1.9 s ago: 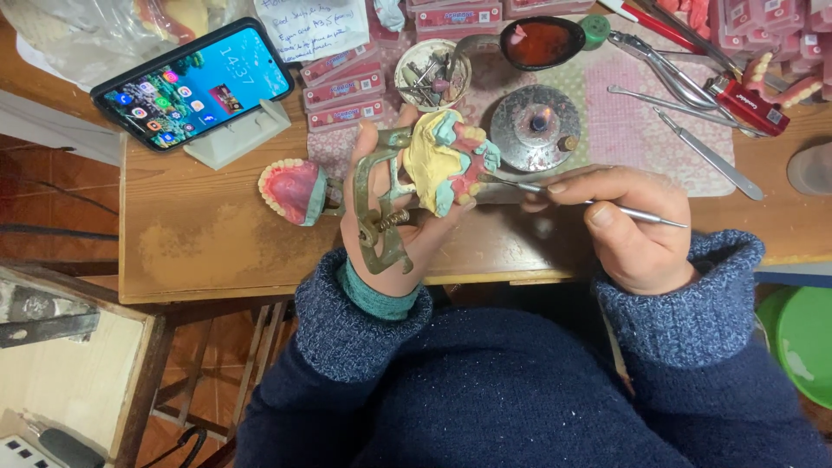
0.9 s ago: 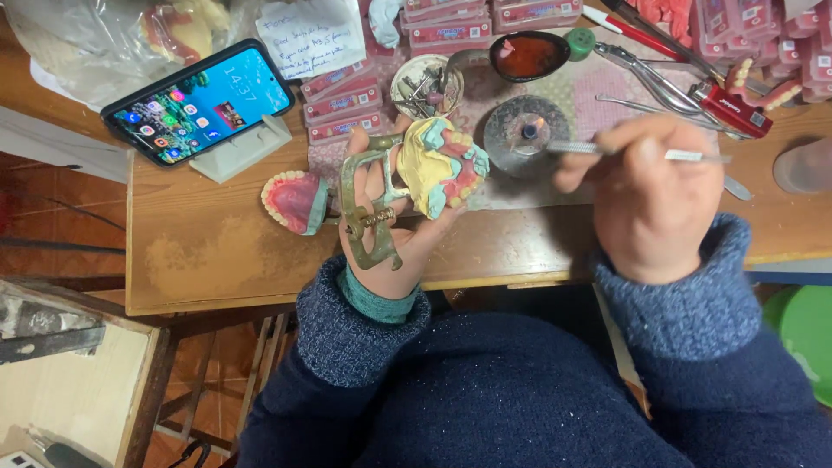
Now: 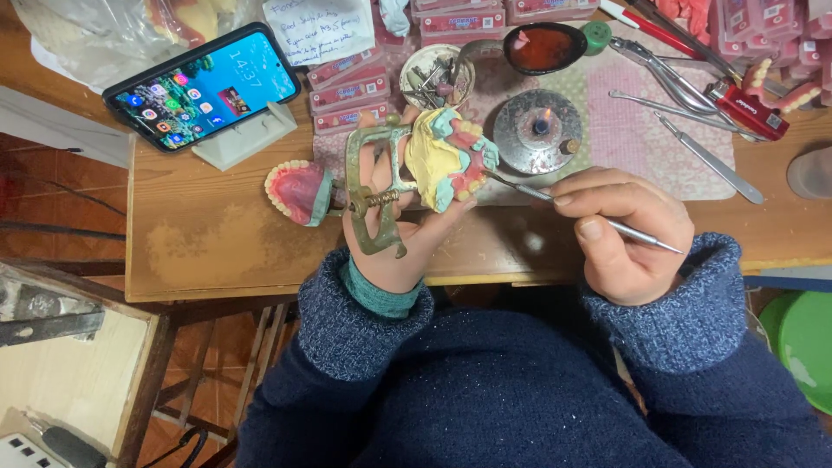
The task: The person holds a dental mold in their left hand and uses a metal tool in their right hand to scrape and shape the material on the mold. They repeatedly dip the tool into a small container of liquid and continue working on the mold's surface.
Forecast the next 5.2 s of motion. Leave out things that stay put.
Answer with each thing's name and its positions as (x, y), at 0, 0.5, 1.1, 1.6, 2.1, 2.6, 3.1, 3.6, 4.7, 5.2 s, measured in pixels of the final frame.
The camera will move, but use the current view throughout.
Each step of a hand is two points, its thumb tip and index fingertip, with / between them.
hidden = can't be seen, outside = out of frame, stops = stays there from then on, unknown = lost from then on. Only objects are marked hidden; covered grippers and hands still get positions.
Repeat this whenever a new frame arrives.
metal wax spatula: (585, 213) (586, 213) (584, 212) (586, 207) (566, 220) (565, 228) (631, 160) (636, 65) (590, 191) (642, 144)
left hand: (469, 210)/(400, 123) (472, 206)/(415, 120) (473, 209)/(417, 118) (474, 208)/(415, 126) (470, 208)/(365, 113) (473, 210)/(376, 120) (461, 200)/(364, 115) (471, 198)/(379, 140) (471, 198)/(390, 138) (470, 195)/(383, 137)
right hand: (583, 217)/(569, 205) (585, 216)/(573, 206) (582, 218)/(569, 206) (584, 216)/(572, 204) (562, 226)/(551, 208) (563, 240)/(552, 217) (637, 176)/(615, 167) (662, 57)/(628, 61) (586, 200)/(569, 191) (643, 142)/(618, 140)

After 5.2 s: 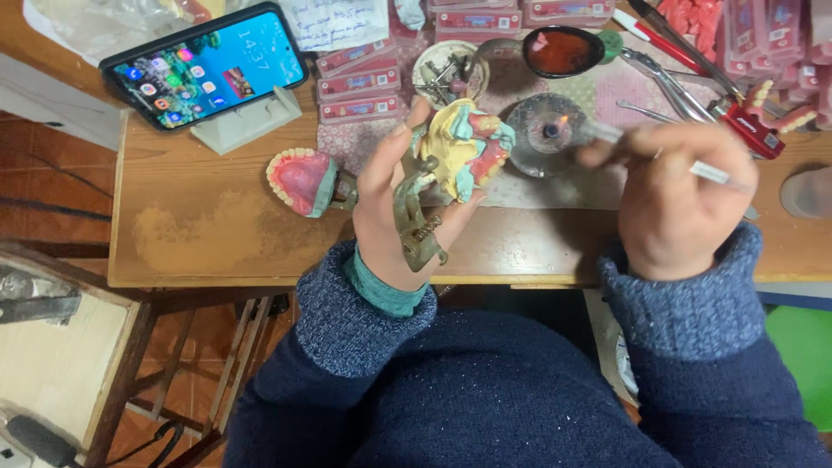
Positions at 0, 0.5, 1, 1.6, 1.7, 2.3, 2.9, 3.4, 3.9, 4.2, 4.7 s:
metal wax spatula: (657, 153) (668, 87) (592, 186) (592, 191) (595, 190) (590, 198) (661, 83) (673, 138) (585, 205) (572, 220) (651, 86)
left hand: (480, 194)/(404, 128) (479, 188)/(405, 122) (477, 189)/(410, 131) (476, 190)/(407, 127) (478, 190)/(407, 127) (477, 190)/(406, 127) (479, 190)/(400, 131) (482, 189)/(406, 121) (479, 197)/(435, 120) (481, 194)/(399, 125) (482, 190)/(399, 131)
right hand: (658, 151)/(632, 148) (689, 81)/(657, 80) (585, 195)/(566, 187) (587, 200)/(570, 188) (585, 199)/(569, 188) (584, 206)/(569, 193) (687, 78)/(662, 81) (690, 133)/(659, 133) (584, 209)/(573, 196) (569, 227)/(560, 216) (677, 78)/(646, 83)

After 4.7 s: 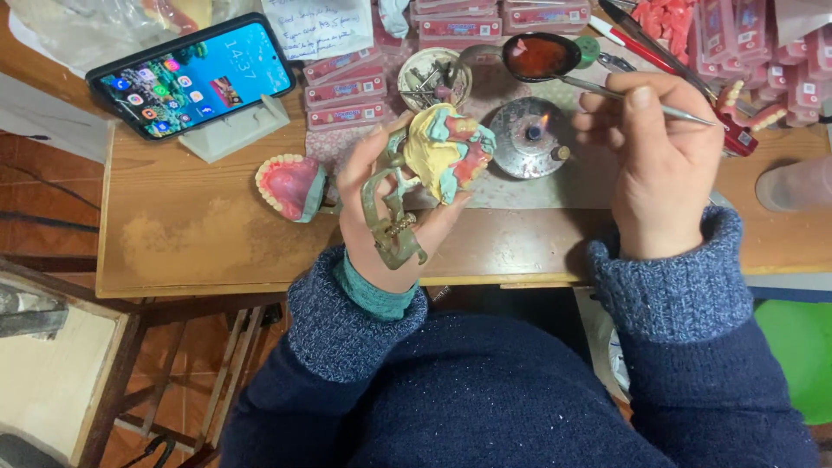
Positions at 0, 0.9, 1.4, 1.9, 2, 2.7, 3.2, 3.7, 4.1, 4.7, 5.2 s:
yellow dental cast on brass articulator frame: (421, 172) (437, 172) (440, 171) (439, 171) (439, 169) (438, 168) (437, 166) (436, 168) (434, 169) (422, 172) (419, 170)
metal wax spatula: (624, 97) (564, 206) (539, 237) (508, 248) (510, 247) (516, 248) (518, 249) (521, 244) (521, 239) (537, 233) (554, 226)
left hand: (467, 198)/(386, 143) (468, 202)/(402, 135) (465, 198)/(405, 140) (463, 199)/(405, 139) (462, 199)/(404, 139) (466, 200)/(400, 135) (465, 200)/(398, 135) (467, 200)/(394, 129) (467, 204)/(392, 127) (466, 211)/(384, 135) (463, 210)/(417, 135)
right hand: (646, 89)/(619, 94) (564, 208)/(551, 199) (530, 246)/(530, 226) (500, 255)/(497, 238) (500, 257)/(500, 239) (504, 257)/(506, 239) (508, 256)/(507, 239) (510, 252)/(510, 237) (503, 249)/(503, 228) (513, 243)/(517, 218) (538, 237)/(539, 213)

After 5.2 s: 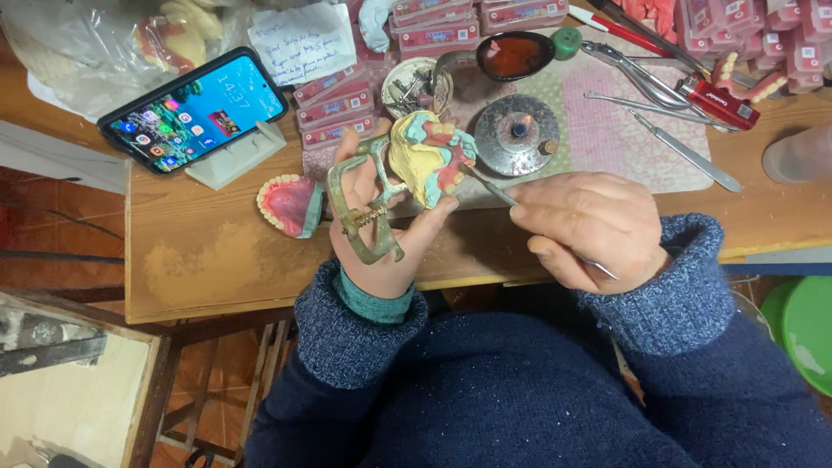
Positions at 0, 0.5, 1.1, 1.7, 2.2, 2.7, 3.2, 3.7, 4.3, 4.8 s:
yellow dental cast on brass articulator frame: (404, 174) (399, 173) (389, 175) (289, 252) (240, 288) (191, 268) (195, 255) (202, 236) (195, 270) (195, 270)
pink wax denture on brass articulator arm: (291, 205) (291, 205) (291, 205) (291, 205) (291, 205) (291, 205) (278, 206) (283, 205) (376, 310) (412, 294)
metal wax spatula: (536, 220) (641, 84) (649, 130) (569, 156) (571, 145) stops
left hand: (451, 209)/(398, 140) (449, 206)/(373, 123) (437, 212)/(335, 122) (358, 289)/(217, 182) (337, 311)/(156, 223) (261, 298)/(144, 228) (249, 282)/(217, 241) (242, 269)/(176, 222) (389, 347)/(318, 267) (454, 309)/(396, 234)
right hand: (526, 231)/(523, 207) (629, 84)/(615, 85) (637, 155)/(639, 102) (604, 152)/(605, 134) (647, 103)/(653, 89) (693, 88)/(683, 83) (384, 210)/(398, 186) (383, 180)/(400, 173) (385, 196)/(375, 185) (440, 205)/(434, 167)

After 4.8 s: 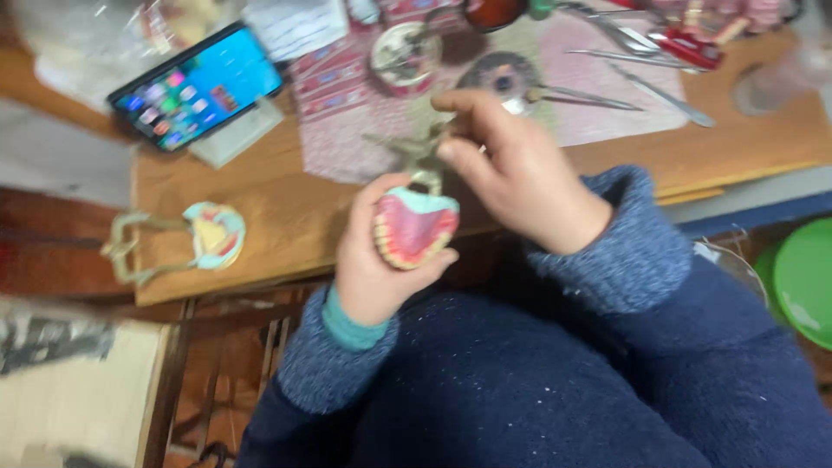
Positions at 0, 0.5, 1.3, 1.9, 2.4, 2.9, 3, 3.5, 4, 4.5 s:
pink wax denture on brass articulator arm: (416, 218) (365, 202) (439, 160) (450, 174) (448, 177) (448, 178) (448, 179) (445, 177) (442, 163) (432, 154)
flat steel scalpel: (663, 96) (663, 96) (560, 136) (488, 164) (482, 172) (483, 181) (484, 183) (480, 187) (477, 169) hidden
left hand: (453, 257)/(403, 179) (400, 235)/(341, 166) (468, 208)/(430, 122) (475, 210)/(443, 131) (477, 227)/(457, 137) (475, 232)/(462, 141) (476, 233)/(464, 142) (476, 229)/(462, 142) (473, 208)/(442, 127) (464, 199)/(424, 119)
right hand: (448, 149)/(446, 111) (633, 100)/(636, 100) (746, 120)/(747, 99) (496, 207)/(537, 187) (501, 210)/(544, 189) (500, 213)/(535, 194) (500, 214)/(535, 197) (493, 211)/(521, 200) (483, 191)/(526, 193) (645, 8)/(675, 6)

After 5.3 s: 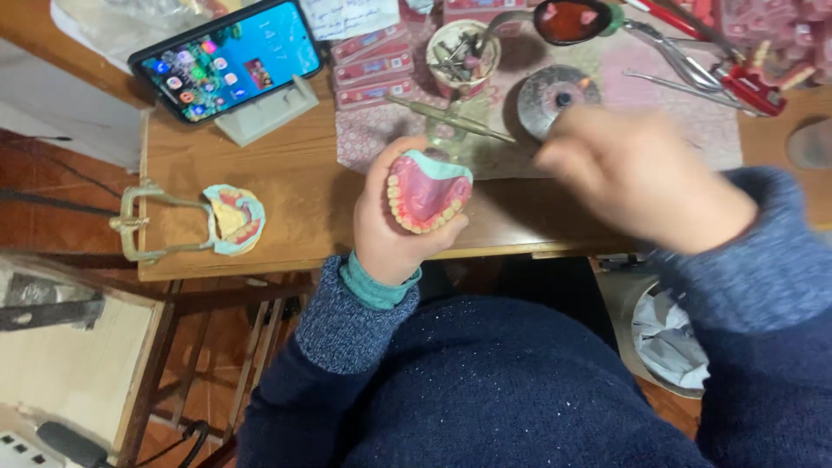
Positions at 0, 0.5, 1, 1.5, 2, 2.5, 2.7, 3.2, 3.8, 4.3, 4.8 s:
pink wax denture on brass articulator arm: (430, 183) (435, 190) (438, 191) (433, 186) (422, 180) (417, 174) (413, 175) (400, 173) (334, 165) (396, 178) (435, 184)
flat steel scalpel: hidden (481, 194) (483, 199) (475, 193) hidden hidden hidden hidden (716, 112) stops
translucent plastic alcohol torch bottle: (811, 143) (811, 143) (811, 143) (811, 143) (811, 143) (811, 143) (811, 143) (811, 143) (811, 143) outside (523, 220)
left hand: (463, 222)/(417, 141) (466, 231)/(428, 147) (467, 232)/(431, 148) (466, 223)/(429, 146) (457, 209)/(409, 136) (453, 204)/(405, 133) (451, 202)/(402, 132) (440, 201)/(389, 128) (378, 188)/(309, 129) (431, 219)/(384, 134) (454, 227)/(426, 151)
right hand: (547, 162)/(567, 148) (473, 217)/(503, 207) (473, 219)/(496, 218) (470, 213)/(490, 216) (584, 85)/(633, 105) outside (610, 1)/outside (691, 55)/(691, 38) (703, 153)/(724, 158) (763, 128)/outside (494, 264)/(521, 191)

